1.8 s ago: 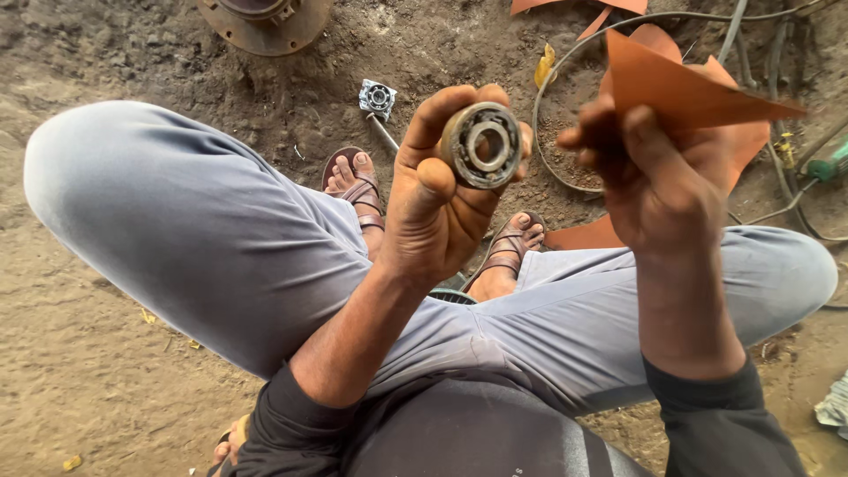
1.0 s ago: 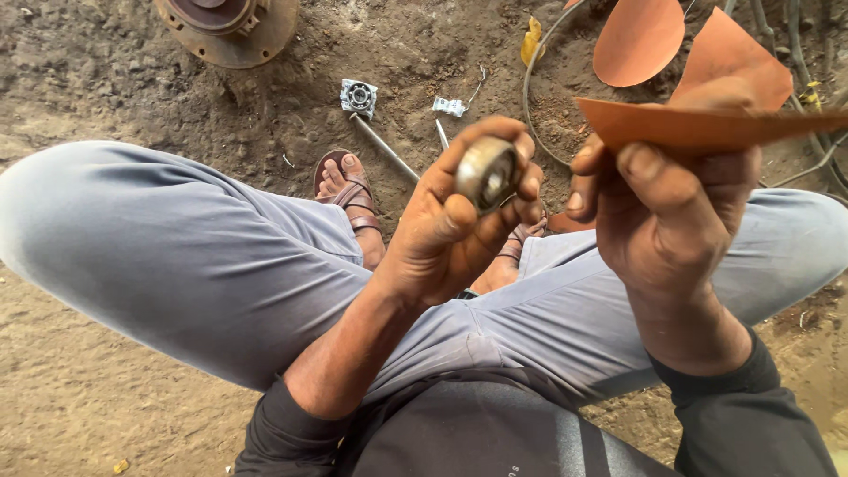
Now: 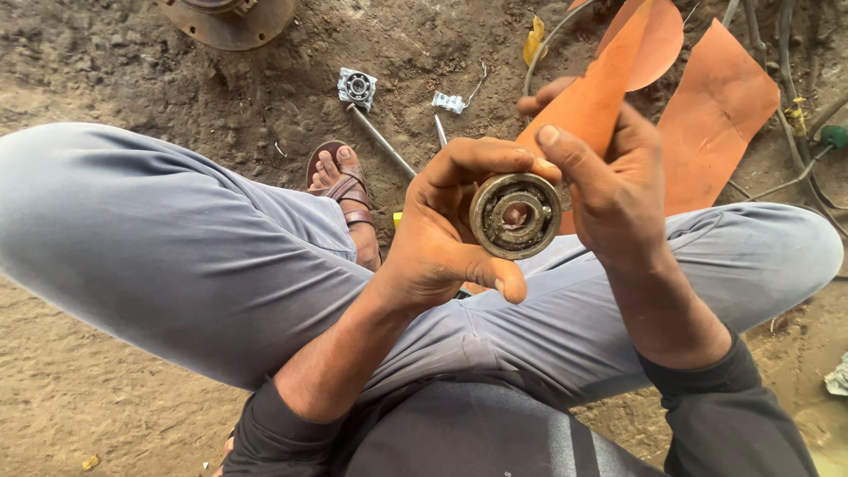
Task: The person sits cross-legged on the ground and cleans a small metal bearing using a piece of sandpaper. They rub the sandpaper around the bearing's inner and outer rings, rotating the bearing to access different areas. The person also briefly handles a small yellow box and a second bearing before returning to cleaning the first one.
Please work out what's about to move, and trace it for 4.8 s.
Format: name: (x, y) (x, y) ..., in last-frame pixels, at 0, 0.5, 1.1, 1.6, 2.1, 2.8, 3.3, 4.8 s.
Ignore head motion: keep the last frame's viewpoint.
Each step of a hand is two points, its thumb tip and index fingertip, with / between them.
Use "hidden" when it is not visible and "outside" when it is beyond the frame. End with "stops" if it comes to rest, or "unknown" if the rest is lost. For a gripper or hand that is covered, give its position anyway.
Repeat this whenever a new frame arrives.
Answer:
dirty metal ball bearing: (515, 215) (512, 201) (521, 202) (528, 208) (539, 239) (537, 241) (544, 241) (537, 175)
small pointed piece of orange sandpaper: (592, 99) (583, 76) (534, 132) (557, 141) (540, 160) (533, 160) (537, 155) (529, 102)
left hand: (504, 294)/(512, 176) (512, 275)/(508, 166) (531, 264)/(511, 166) (537, 276)/(521, 175) (552, 291)/(540, 208) (555, 283)/(542, 204) (559, 284)/(549, 201) (552, 236)/(517, 104)
right hand: (555, 131)/(550, 111) (599, 125)/(624, 69) (577, 196)/(552, 189) (611, 183)/(577, 201) (564, 201)/(578, 224) (559, 202)/(570, 219) (573, 217)/(575, 214) (669, 162)/(539, 164)

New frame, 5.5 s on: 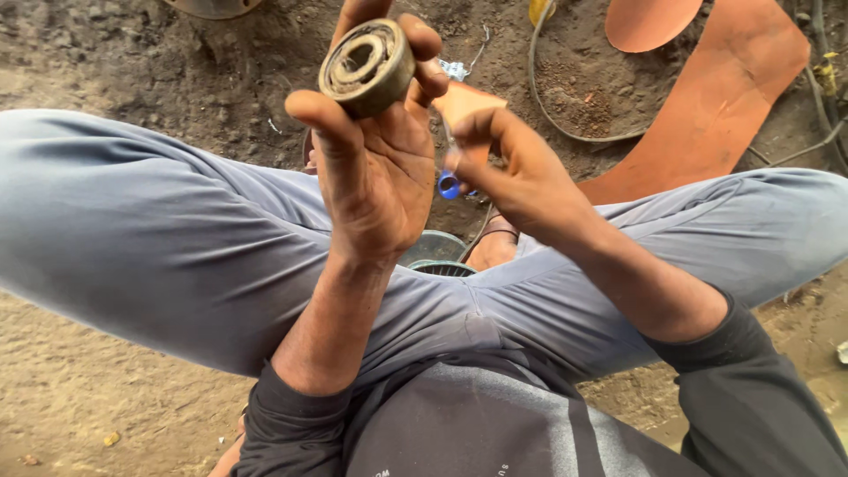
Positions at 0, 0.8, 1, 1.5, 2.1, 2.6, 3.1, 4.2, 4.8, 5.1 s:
dirty metal ball bearing: (366, 68) (456, 161) (456, 166) (457, 171) (472, 178) (385, 139) (443, 169) (373, 143) (410, 136) (415, 142)
small pointed piece of orange sandpaper: (466, 106) (524, 44) (501, 43) (491, 53) (519, 50) (522, 48) (526, 46) (443, 80) (584, 89) (599, 161)
left hand: (301, 122)/(388, 38) (397, 130)/(466, 128) (411, 124)/(464, 136) (416, 121)/(463, 148) (422, 116)/(493, 153) (295, 97)/(392, 101) (333, 127)/(454, 130) (302, 92)/(392, 120) (309, 123)/(416, 101) (312, 123)/(419, 106)
right hand: (451, 169)/(457, 138) (519, 142)/(502, 78) (504, 146)/(488, 87) (490, 144)/(490, 102) (588, 91)/(517, 76) (439, 205)/(430, 138) (481, 215)/(517, 47) (444, 221)/(435, 121) (557, 140)/(563, 50) (535, 181)/(550, 153)

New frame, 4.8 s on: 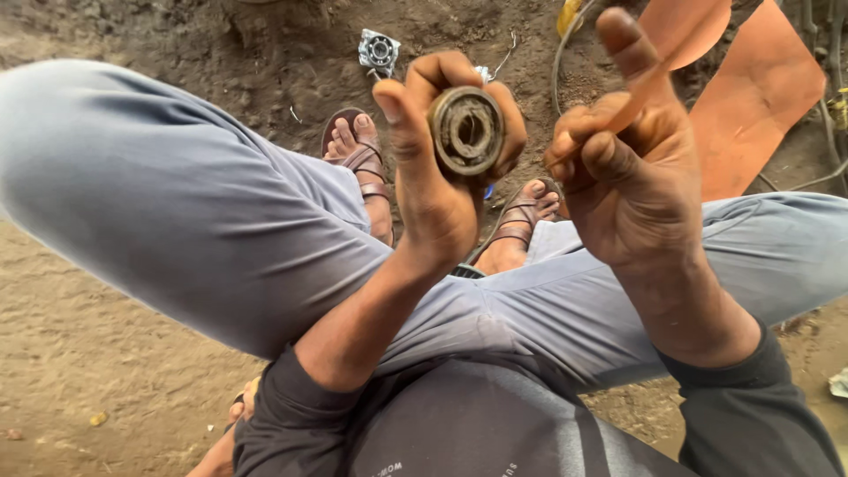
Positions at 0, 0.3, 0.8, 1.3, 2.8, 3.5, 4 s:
dirty metal ball bearing: (466, 131) (472, 138) (482, 157) (483, 156) (510, 167) (500, 160) (492, 176)
small pointed piece of orange sandpaper: (636, 101) (647, 170) (643, 162) (663, 155) (590, 215) (573, 216) (563, 229)
left hand: (375, 110)/(471, 99) (379, 110)/(475, 104) (388, 118)/(482, 114) (392, 116)/(491, 122) (465, 175)/(501, 126) (457, 175)/(493, 131) (436, 190)/(480, 138)
right hand: (608, 146)/(616, 62) (582, 184)/(597, 159) (572, 167)/(584, 153) (574, 164)/(592, 167) (538, 175)/(547, 133) (522, 159)/(537, 119) (512, 166)/(532, 121)

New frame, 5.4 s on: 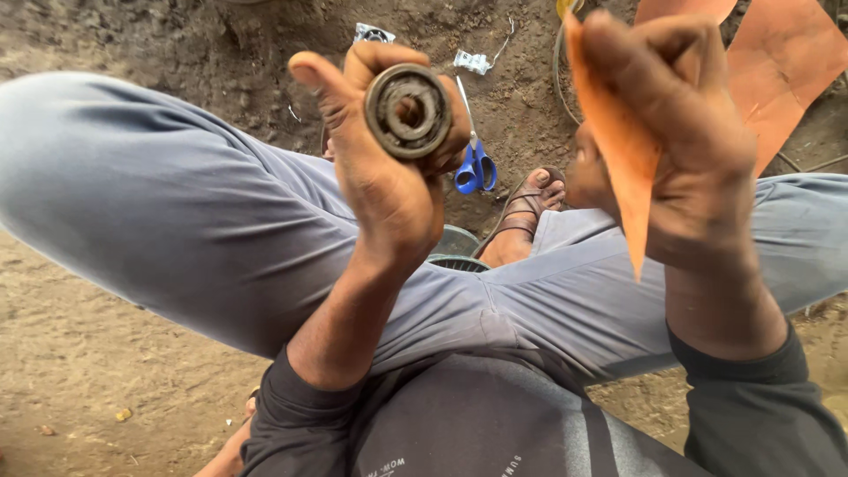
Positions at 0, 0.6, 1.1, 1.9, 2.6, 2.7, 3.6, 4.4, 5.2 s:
dirty metal ball bearing: (408, 111) (464, 137) (486, 141) (509, 161) (507, 156) (501, 150) (505, 167) (501, 180) (506, 210)
small pointed piece of orange sandpaper: (620, 146) (581, 135) (600, 106) (591, 124) (589, 150) (615, 124) (670, 83) (620, 128) (623, 146)
left hand: (293, 84)/(416, 89) (373, 114)/(461, 103) (421, 91)/(495, 113) (442, 70)/(532, 153) (434, 66)/(528, 143) (426, 64)/(527, 135) (427, 71)/(533, 138) (434, 110)/(518, 158) (439, 147)/(517, 177)
right hand: (549, 137)/(573, 32) (562, 150)/(551, 74) (574, 115)/(555, 102) (562, 128)/(577, 106) (561, 134)/(583, 113) (602, 111)/(621, 85) (593, 148)/(600, 104) (589, 150)/(557, 159) (591, 164)/(563, 174)

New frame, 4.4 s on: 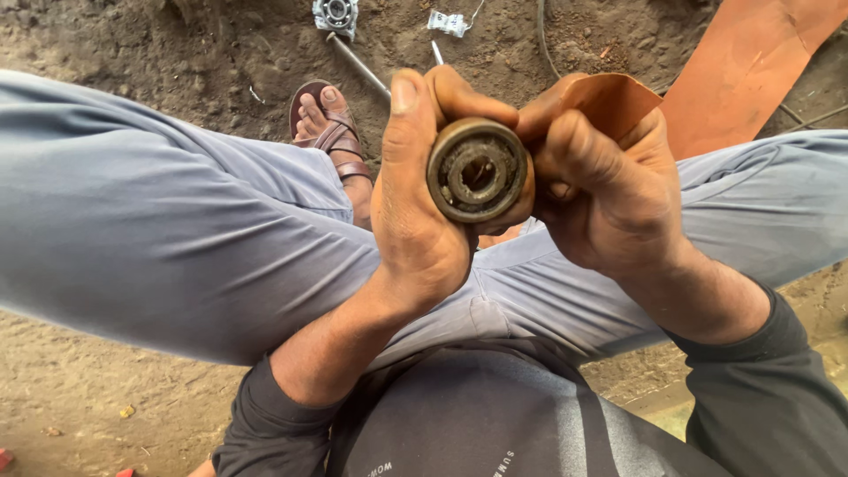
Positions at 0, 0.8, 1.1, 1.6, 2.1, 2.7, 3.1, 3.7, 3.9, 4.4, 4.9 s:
dirty metal ball bearing: (477, 171) (484, 206) (481, 237) (472, 285) (469, 283) (454, 224) (447, 141) (478, 156) (476, 161) (466, 175) (466, 241)
small pointed piece of orange sandpaper: (612, 103) (615, 125) (612, 151) (612, 175) (605, 185) (568, 153) (551, 98) (595, 114) (592, 123) (602, 146) (620, 182)
left hand: (393, 94)/(496, 143) (402, 138)/(495, 166) (389, 152)/(478, 173) (331, 293)/(475, 218) (362, 246)/(465, 231) (402, 163)/(442, 150) (374, 82)/(453, 113) (387, 81)/(486, 119) (391, 87)/(488, 131) (375, 107)/(473, 138) (337, 209)/(469, 185)
right hand: (576, 132)/(541, 141) (579, 148)/(547, 159) (549, 198)/(524, 188) (546, 229)/(509, 213) (538, 261)/(500, 218) (501, 200)/(500, 169) (508, 124)/(503, 115) (537, 143)/(525, 115) (537, 150)/(527, 122) (527, 180)/(522, 141) (537, 236)/(511, 192)

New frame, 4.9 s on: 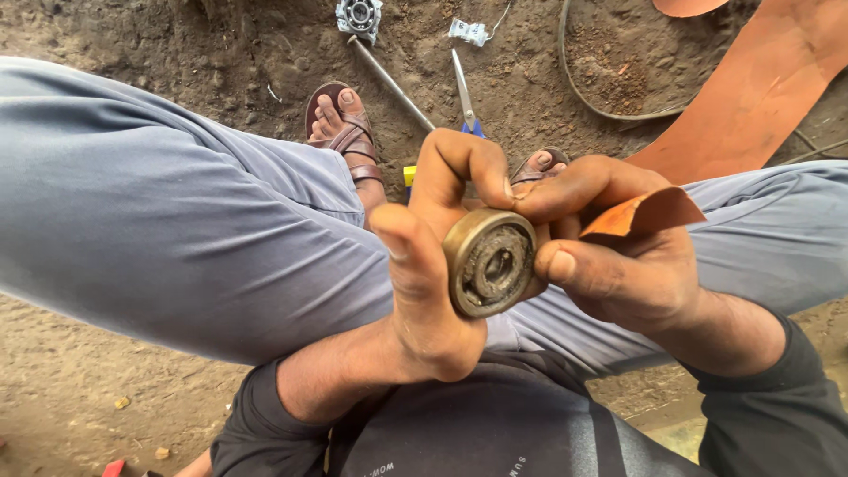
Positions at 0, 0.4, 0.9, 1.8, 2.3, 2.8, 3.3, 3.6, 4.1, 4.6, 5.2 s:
dirty metal ball bearing: (492, 264) (494, 276) (498, 269) (500, 269) (499, 253) (492, 254) (513, 241) (478, 238) (469, 241) (511, 159) (517, 137)
small pointed piece of orange sandpaper: (645, 213) (649, 223) (650, 210) (645, 206) (638, 216) (631, 210) (642, 162) (661, 163) (581, 208) (597, 140) (592, 110)
left hand: (377, 233)/(496, 207) (377, 231)/(504, 215) (385, 235)/(511, 202) (394, 226)/(508, 205) (413, 204)/(505, 188) (391, 209)/(495, 207) (401, 192)/(515, 195) (348, 198)/(490, 206) (396, 193)/(482, 194) (473, 225)/(520, 123) (483, 126)/(515, 98)
right hand: (560, 261)/(535, 215) (561, 272)/(543, 225) (576, 258)/(552, 222) (567, 245)/(551, 216) (545, 265)/(553, 214) (538, 263)/(545, 211) (578, 183)/(551, 199) (598, 174)/(544, 184) (520, 247)/(493, 223) (549, 159)/(520, 147) (546, 129)/(519, 125)

